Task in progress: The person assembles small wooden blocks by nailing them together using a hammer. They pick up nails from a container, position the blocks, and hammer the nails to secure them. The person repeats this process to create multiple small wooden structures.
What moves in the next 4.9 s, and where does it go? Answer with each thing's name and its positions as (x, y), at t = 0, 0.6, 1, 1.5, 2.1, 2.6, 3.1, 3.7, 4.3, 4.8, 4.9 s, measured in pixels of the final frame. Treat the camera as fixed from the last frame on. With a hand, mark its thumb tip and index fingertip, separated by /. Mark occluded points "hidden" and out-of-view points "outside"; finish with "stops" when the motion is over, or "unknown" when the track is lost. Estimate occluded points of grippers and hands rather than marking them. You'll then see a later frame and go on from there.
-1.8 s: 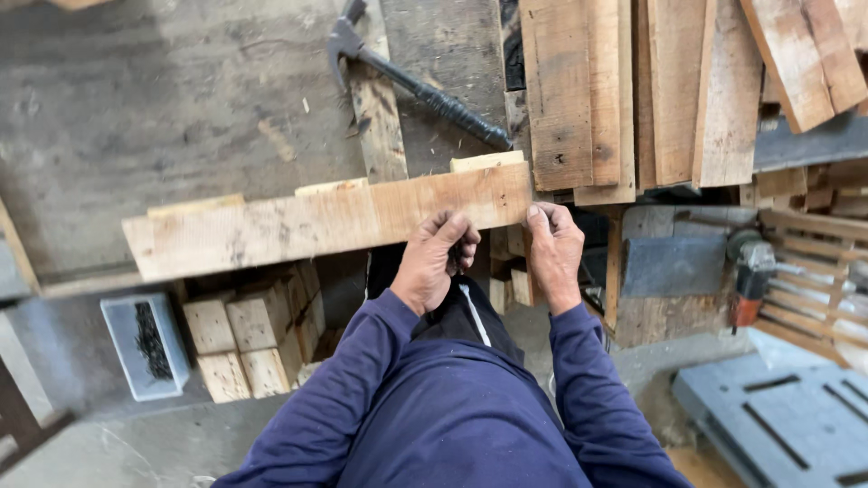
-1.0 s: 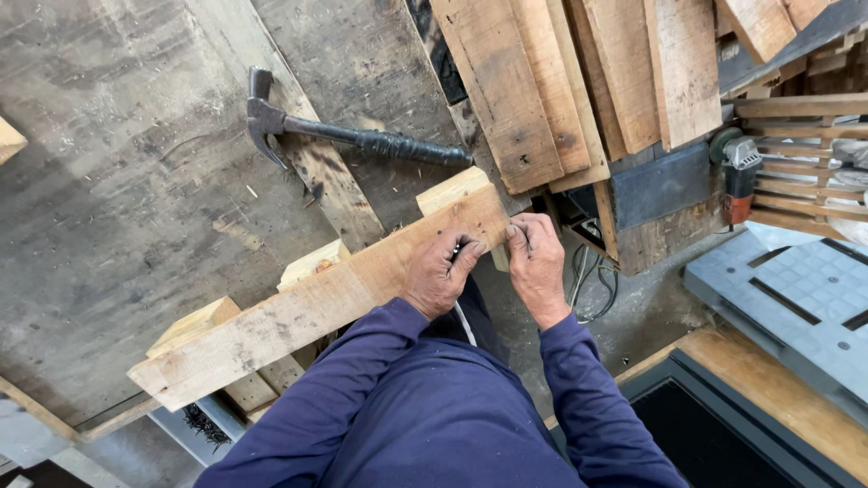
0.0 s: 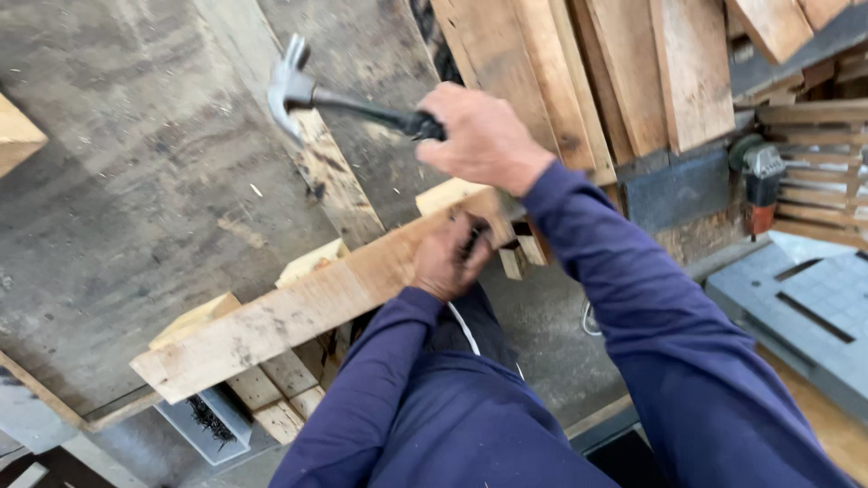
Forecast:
claw hammer with black grip: (369, 111) (544, 267) (520, 271) (529, 310) (507, 311) (542, 334) (525, 318) (650, 447) (527, 306) (516, 302) (551, 284)
long wooden plank: (328, 298) (344, 281) (347, 284) (336, 300) (327, 304) (321, 302) (323, 301) (314, 306) stops
handful of dark nails: (471, 241) (433, 220) (436, 214) (445, 206) (461, 229) (469, 238) (464, 235) (426, 196) (416, 190) stops
left hand: (487, 239)/(483, 227) (450, 205)/(442, 207) (453, 201)/(445, 205) (474, 209)/(471, 204) (487, 231)/(486, 220) (492, 241)/(492, 232) (480, 236)/(490, 225) (438, 193)/(443, 177) (428, 189)/(427, 181) (433, 186)/(429, 191) (430, 181)/(425, 186)
right hand: (429, 144)/(433, 125) (554, 301)/(548, 306) (533, 307)/(529, 315) (512, 370)/(518, 347) (496, 355)/(492, 353) (516, 375)/(509, 365) (515, 368)/(509, 367) (543, 394)/(534, 381) (528, 339)/(518, 346) (520, 342)/(516, 341) (534, 341)/(523, 340)

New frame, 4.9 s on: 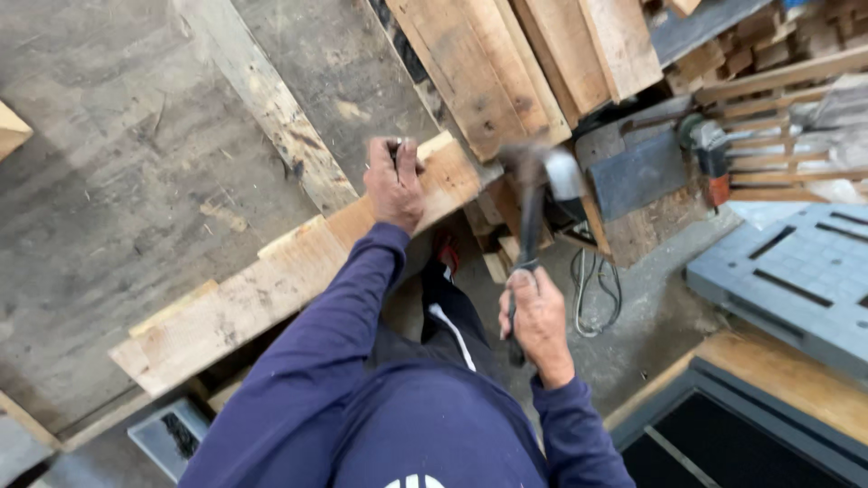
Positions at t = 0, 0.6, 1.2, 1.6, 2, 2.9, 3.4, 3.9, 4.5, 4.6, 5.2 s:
claw hammer with black grip: (530, 230) (505, 247) (516, 243) (718, 313) (646, 211) (479, 227) (478, 236) (475, 244) (481, 92) (471, 62) (455, 85)
long wooden plank: (301, 267) (297, 274) (297, 272) (291, 276) (289, 274) (283, 275) (283, 274) (282, 279) (287, 267) (283, 272) (287, 265)
handful of dark nails: (393, 149) (386, 144) (417, 182) (369, 172) (360, 159) (359, 160) (357, 162) (361, 161) (354, 156) (345, 173) (178, 400)
left hand: (405, 138)/(401, 148) (409, 139)/(408, 147) (434, 179)/(430, 169) (391, 159)/(393, 156) (366, 148)/(377, 154) (363, 148)/(374, 155) (364, 152)/(376, 159) (367, 151)/(377, 158) (360, 135)/(356, 123) (349, 155)/(356, 153) (161, 379)/(165, 366)
right hand: (521, 281)/(512, 289) (507, 287)/(509, 296) (508, 290)/(507, 292) (594, 332)/(568, 301) (586, 283)/(560, 270) (481, 260)/(480, 271) (481, 266)/(485, 273) (481, 276)/(482, 286) (506, 138)/(520, 132) (498, 106)/(515, 90) (312, 360)/(296, 332)

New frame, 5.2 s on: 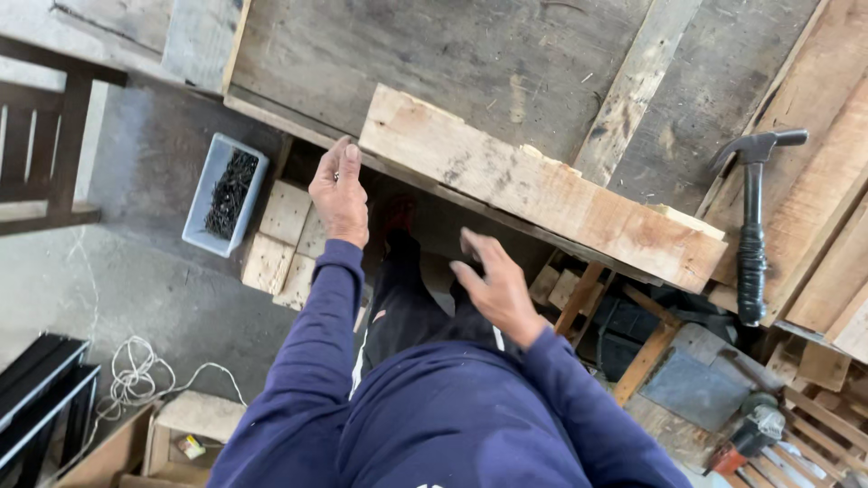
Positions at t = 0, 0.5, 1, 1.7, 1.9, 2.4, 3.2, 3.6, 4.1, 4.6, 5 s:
claw hammer with black grip: (753, 210) (753, 210) (753, 210) (753, 210) (753, 210) (753, 210) (754, 223) (749, 214) (742, 267) (582, 302) (558, 296)
small wooden block: (551, 160) (551, 160) (551, 160) (550, 169) (555, 175) (558, 177) (570, 179) stops
small wooden block: (434, 108) (424, 98) (371, 44) stops
handful of dark nails: (336, 175) (347, 148) (333, 151) hidden hidden hidden (518, 279) (517, 246) (514, 203) (512, 159) (504, 230)
left hand: (352, 149)/(354, 143) (374, 139)/(373, 135) (367, 147)/(357, 138) (499, 231)/(526, 159) (498, 234)/(523, 161) (494, 231)/(521, 162) (526, 258)/(541, 253) (543, 221)/(550, 220) (586, 145)/(585, 131) (514, 140)/(524, 127) (513, 199)/(514, 200)
right hand: (461, 263)/(473, 233) (394, 147)/(436, 106) (397, 242)/(409, 212) (508, 226)/(552, 173) (512, 232)/(553, 178) (514, 239)/(552, 182) (732, 295)/(773, 279) (739, 268)/(754, 264) (762, 311)/(744, 313) (551, 353)/(562, 327) (529, 348)/(544, 323)

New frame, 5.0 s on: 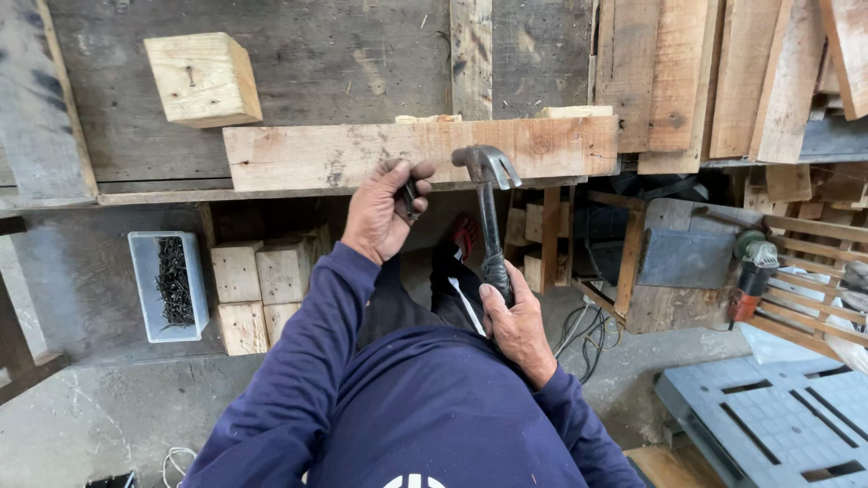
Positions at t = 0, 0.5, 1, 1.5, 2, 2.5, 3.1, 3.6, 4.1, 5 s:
claw hammer with black grip: (490, 230) (487, 235) (492, 233) (504, 223) (503, 216) (501, 225) (683, 242) (771, 246) (796, 238) (496, 204)
handful of dark nails: (408, 194) (417, 177) (429, 140) (439, 152) (439, 154) (424, 133) hidden hidden hidden (379, 158)
left hand: (401, 162)/(403, 162) (435, 148)/(432, 152) (455, 133)/(451, 125) (460, 143)/(458, 132) (458, 146)/(458, 137) (447, 116)/(437, 129) (427, 85)/(417, 91) (425, 85)/(418, 93) (432, 75)/(416, 87) (403, 151)/(403, 142)
right hand: (484, 289)/(492, 260) (476, 284)/(475, 278) (483, 283)/(479, 282) (497, 278)/(501, 273) (503, 266)/(504, 271) (496, 267)/(495, 276) (588, 294)/(555, 278) (639, 286)/(604, 255) (659, 295)/(622, 247) (495, 250)/(498, 258)

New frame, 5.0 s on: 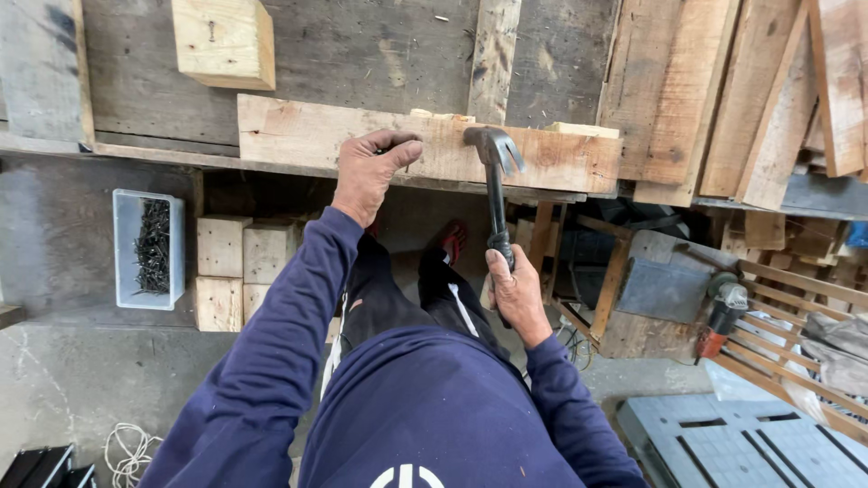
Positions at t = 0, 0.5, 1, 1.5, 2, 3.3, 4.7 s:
claw hammer with black grip: (496, 210) (481, 225) (473, 233) (482, 256) (588, 229) (506, 228) (521, 9)
handful of dark nails: (389, 148) (390, 135) (402, 161) (390, 131) hidden hidden hidden
left hand: (414, 145)/(415, 136) (417, 134)/(417, 130) (425, 160)/(425, 150) (410, 126)/(406, 121) (402, 92)/(372, 121) (404, 92)/(373, 125) outside
right hand: (490, 254)/(491, 263) (474, 268)/(477, 274) (460, 284)/(459, 291) (463, 305)/(465, 306) (531, 321)/(503, 296) (465, 266)/(475, 271) (331, 180)/(316, 180)

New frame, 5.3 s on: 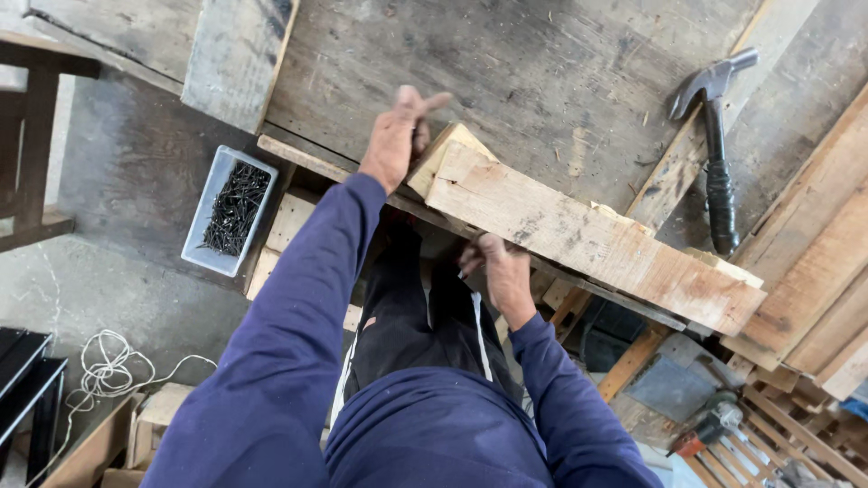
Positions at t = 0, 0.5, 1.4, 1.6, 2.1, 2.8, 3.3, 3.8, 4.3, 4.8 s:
claw hammer with black grip: (716, 146) (716, 146) (716, 146) (716, 146) (716, 146) (716, 146) (716, 146) (711, 136) (727, 127) (556, 275)
small wooden block: (448, 152) (458, 154) (476, 160) stops
handful of dark nails: hidden hidden hidden hidden hidden hidden (380, 215) (611, 196) (601, 229) (461, 188)
left hand: (426, 95)/(453, 108) (425, 191)/(412, 184) (426, 184)/(454, 138) (420, 198)/(459, 137) (440, 197)/(424, 192) (435, 196)/(429, 180) (372, 173)/(395, 180) (617, 182)/(623, 152) (600, 210)/(590, 210) (495, 190)/(487, 180)
right hand: (483, 235)/(475, 249) (435, 208)/(461, 150) (431, 213)/(435, 188) (436, 214)/(440, 189) (435, 220)/(454, 180) (437, 217)/(443, 185) (478, 293)/(489, 259) (701, 194)/(739, 171) (737, 196)/(743, 190) (554, 330)/(548, 326)

